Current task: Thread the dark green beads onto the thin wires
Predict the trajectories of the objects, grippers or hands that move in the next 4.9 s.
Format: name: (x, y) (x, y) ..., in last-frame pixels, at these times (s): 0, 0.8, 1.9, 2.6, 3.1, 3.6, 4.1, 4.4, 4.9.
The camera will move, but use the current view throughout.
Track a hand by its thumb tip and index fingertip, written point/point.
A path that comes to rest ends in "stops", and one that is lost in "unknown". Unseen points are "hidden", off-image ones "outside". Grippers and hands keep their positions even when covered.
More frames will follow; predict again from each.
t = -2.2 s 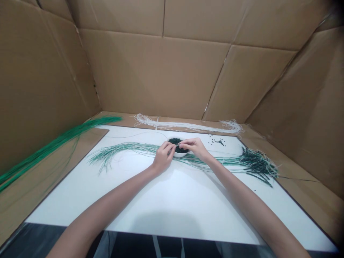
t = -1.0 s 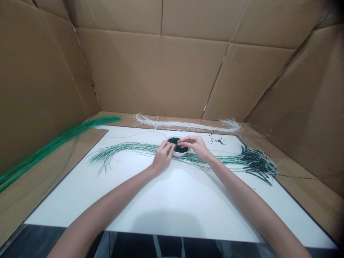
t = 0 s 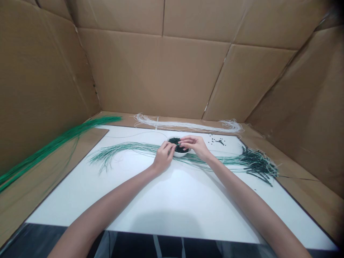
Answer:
right hand: (182, 145)/(181, 141) (182, 146)/(181, 142) (182, 144)/(180, 143) (182, 144)/(180, 143) (182, 145)/(180, 142) (182, 144)/(179, 135) (180, 146)/(177, 138) (181, 151)/(179, 152) (180, 142)/(176, 142)

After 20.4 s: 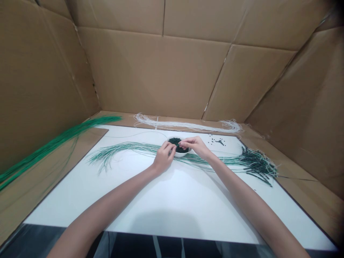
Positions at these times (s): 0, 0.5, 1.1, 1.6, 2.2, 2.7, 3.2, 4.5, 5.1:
left hand: (175, 148)/(177, 149) (175, 148)/(177, 149) (174, 148)/(176, 148) (172, 147)/(175, 146) stops
right hand: (182, 144)/(179, 144) (180, 145)/(178, 145) (182, 145)/(179, 146) (181, 147)/(180, 148) (180, 145)/(178, 147) (180, 144)/(176, 145) (180, 145)/(177, 146) (190, 138)/(188, 140) (191, 138)/(189, 141)

